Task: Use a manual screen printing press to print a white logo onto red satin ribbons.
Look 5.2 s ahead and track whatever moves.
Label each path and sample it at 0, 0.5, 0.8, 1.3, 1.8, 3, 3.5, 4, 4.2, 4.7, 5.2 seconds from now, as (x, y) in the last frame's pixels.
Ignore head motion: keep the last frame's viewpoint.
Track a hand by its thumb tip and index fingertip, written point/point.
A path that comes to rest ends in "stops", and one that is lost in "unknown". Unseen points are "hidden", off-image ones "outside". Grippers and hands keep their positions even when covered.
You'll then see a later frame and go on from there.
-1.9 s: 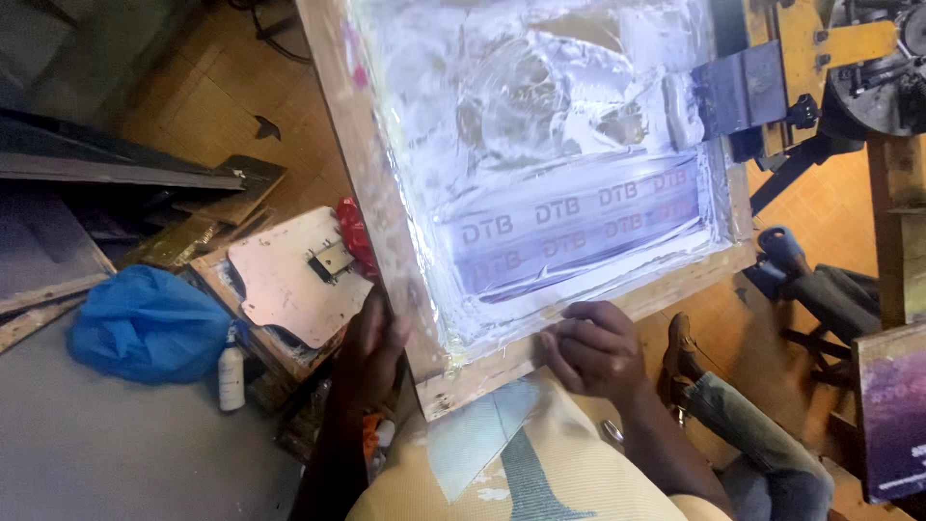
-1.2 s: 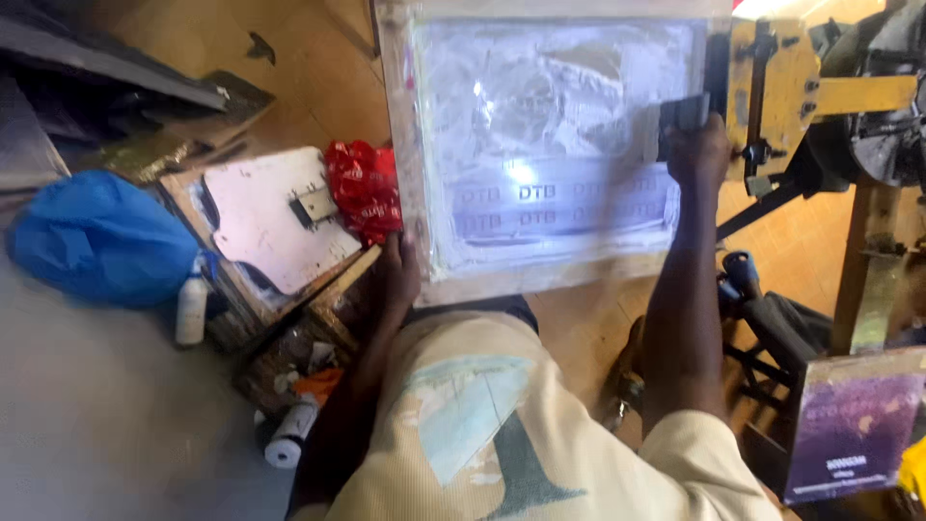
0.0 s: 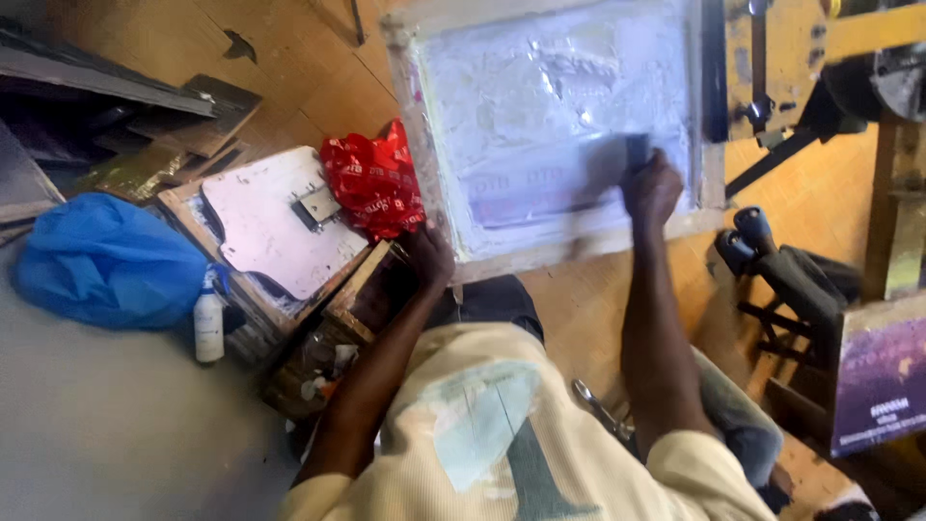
wooden screen printing frame: (557, 123) (558, 131) (550, 127) (552, 131) (547, 124) (563, 119) (555, 121) (557, 121) (563, 116) (587, 143) (646, 240)
small dark squeegee: (622, 155) (492, 202) (697, 166) (514, 204) (650, 151) (439, 180) (648, 104) (683, 81) (730, 94) (730, 94) hidden
left hand: (431, 219)/(432, 224) (424, 220)/(432, 221) (424, 221)/(435, 227) (422, 217)/(429, 224) (423, 217)/(430, 223) (437, 228)/(432, 224) (427, 218)/(433, 225) (425, 226)/(430, 219) (428, 246)/(426, 231) (443, 264)/(448, 281) (468, 243)/(472, 254)
right hand: (634, 168)/(643, 158) (513, 202)/(516, 189) (684, 168)/(702, 169) (526, 224)/(527, 217) (647, 163)/(660, 160) (441, 210)/(463, 196) (653, 117)/(665, 108) (687, 87)/(715, 53) (625, 132)/(637, 111) (455, 337)/(452, 330) (558, 393)/(552, 384)

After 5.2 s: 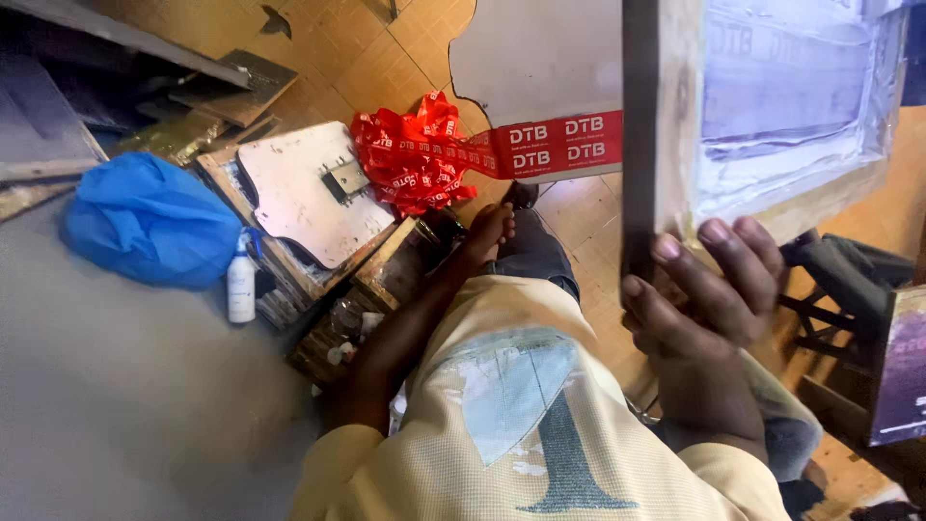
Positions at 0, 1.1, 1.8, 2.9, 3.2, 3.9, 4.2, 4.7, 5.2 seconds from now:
wooden screen printing frame: (767, 94) outside stops
red satin ribbon: (557, 155) (664, 139) (666, 138) (752, 109) (623, 138) (566, 164) (557, 167) (546, 170) (543, 166)
left hand: (510, 204)/(513, 215) (509, 177)/(510, 183) (517, 178)/(511, 182) (492, 166)/(484, 166) (378, 191)/(378, 192) (329, 222)/(330, 222) (319, 218)/(320, 228) (305, 224)/(304, 225) (308, 218)/(308, 214)
right hand: (641, 295)/(636, 285) (722, 137)/(732, 140) (794, 124)/(754, 124) outside (830, 112)/(835, 107) (769, 126)/(774, 135) (770, 127)/(778, 138) stops

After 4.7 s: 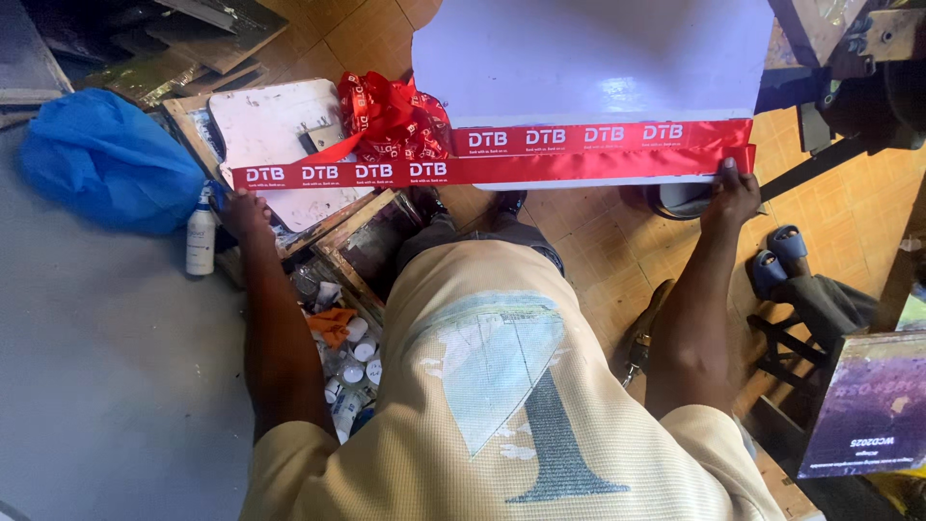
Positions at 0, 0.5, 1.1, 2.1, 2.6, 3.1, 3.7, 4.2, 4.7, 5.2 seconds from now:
red satin ribbon: (495, 169) (494, 163) (498, 166) (497, 163) (520, 164) (598, 164) stops
red satin ribbon: (600, 137) (600, 137) (600, 137) (600, 137) (600, 137) (600, 137) (600, 137) (594, 130) (612, 127) (628, 128)
left hand: (248, 187)/(248, 188) (250, 183)/(252, 178) (250, 184)/(255, 184) (235, 176)/(251, 171) (262, 180)/(261, 186) (514, 205)/(521, 168) (426, 123)/(440, 145) (425, 127)/(440, 137) (460, 155)/(455, 161) (455, 156)/(456, 162)
right hand: (729, 158)/(738, 176) (733, 155)/(745, 174) (735, 155)/(745, 177) (728, 151)/(747, 169) (730, 154)/(747, 171) (516, 197)/(517, 174) (753, 131)/(750, 143) (767, 125)/(731, 127) (767, 125)/(729, 127) (767, 130)/(766, 134)

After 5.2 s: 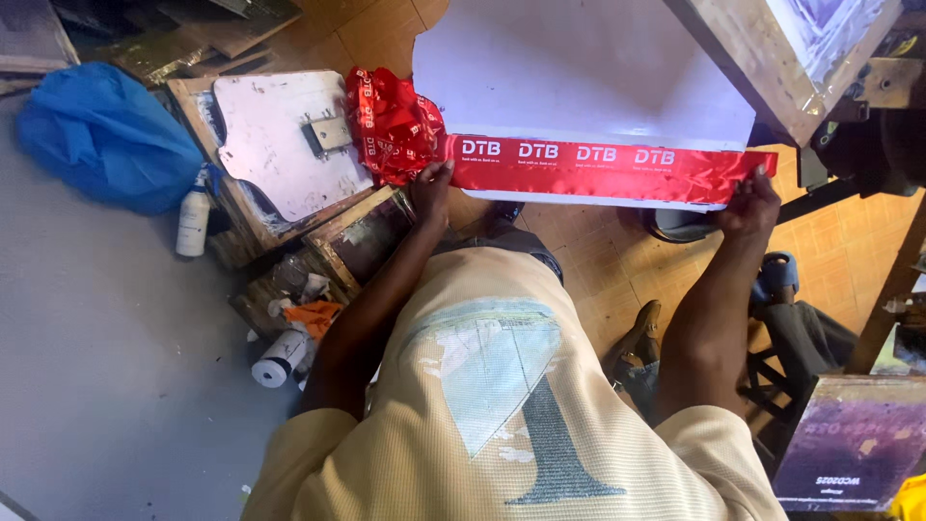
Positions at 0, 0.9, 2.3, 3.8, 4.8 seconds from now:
red satin ribbon: (605, 156) (618, 173) (478, 150) (478, 147) (504, 148)
left hand: (450, 162)/(451, 168) (390, 164)/(379, 164) (220, 142)/(222, 141) (230, 142)/(226, 143) (253, 145)/(249, 152)
right hand: (756, 164)/(756, 169) (849, 215)/(851, 194) (724, 163)/(727, 166) (739, 164)/(739, 173) (733, 159)/(754, 186)

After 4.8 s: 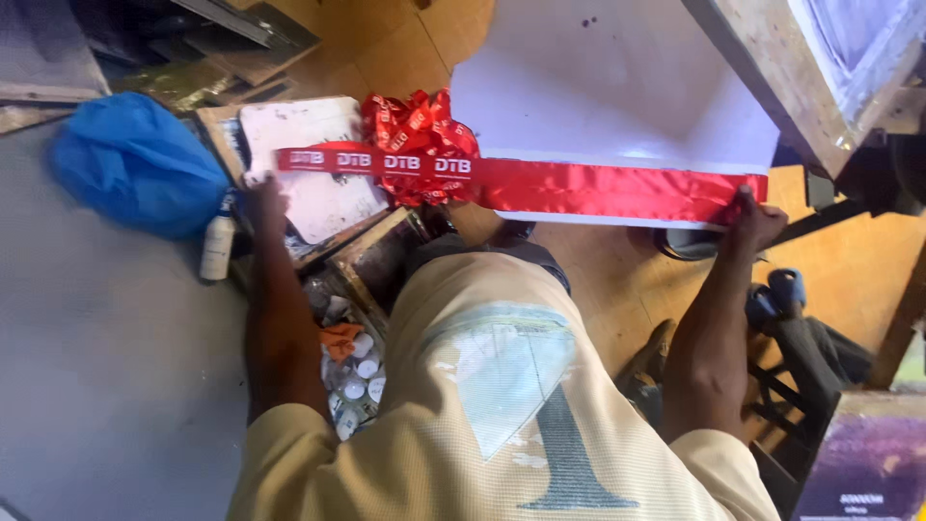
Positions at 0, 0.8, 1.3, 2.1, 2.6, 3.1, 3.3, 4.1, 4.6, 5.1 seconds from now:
wooden screen printing frame: (817, 55) (817, 55) outside (696, 88) (617, 126) (589, 129) (587, 129) (576, 122) (571, 124) (557, 122)
small dark squeegee: hidden hidden hidden (875, 123) (875, 123) (715, 127) (674, 140) (703, 170) (438, 166) (704, 199)
red satin ribbon: (521, 174) (601, 178) stops
left hand: (276, 172)/(271, 179) (486, 196)/(480, 164) (482, 195)/(474, 179) (370, 174)/(430, 170) (435, 228)/(431, 222) (429, 209)/(432, 211) (432, 200)/(437, 210) (426, 195)/(432, 211) stops
right hand: (746, 184)/(766, 209) (683, 190)/(691, 188) (752, 100)/(789, 99) (659, 268)/(675, 239) (743, 154)/(761, 153) (701, 129)/(724, 118) (672, 147)/(689, 131) (698, 188)/(704, 180) (466, 190)/(471, 170) (700, 215)/(714, 215)

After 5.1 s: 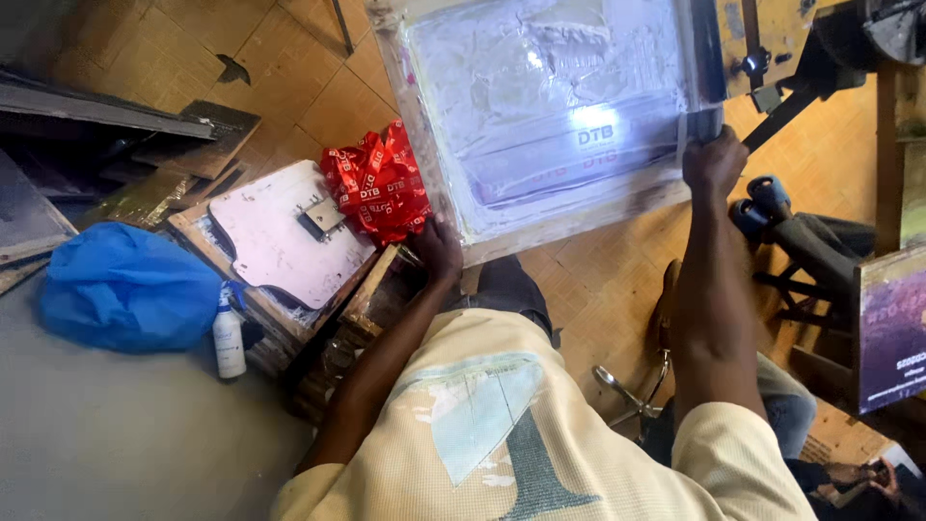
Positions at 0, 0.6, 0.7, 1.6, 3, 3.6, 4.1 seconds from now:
wooden screen printing frame: (550, 104) (565, 115) (561, 108) (559, 103) (555, 89) (663, 75) (696, 96)
small dark squeegee: (702, 127) (472, 199) (477, 191) (597, 135) (701, 35) (866, 6) (866, 6)
left hand: (437, 216)/(444, 230) (435, 222)/(438, 226) (432, 220)/(434, 223) (442, 216)/(447, 225) (448, 242)/(441, 235) (470, 227)/(470, 236) (482, 199)/(487, 205)
right hand: (694, 147)/(706, 142) (481, 217)/(486, 200) (496, 204)/(501, 192) (606, 160)/(611, 150) (690, 44)/(723, 16) (538, 329)/(521, 340) (611, 293)/(599, 324)

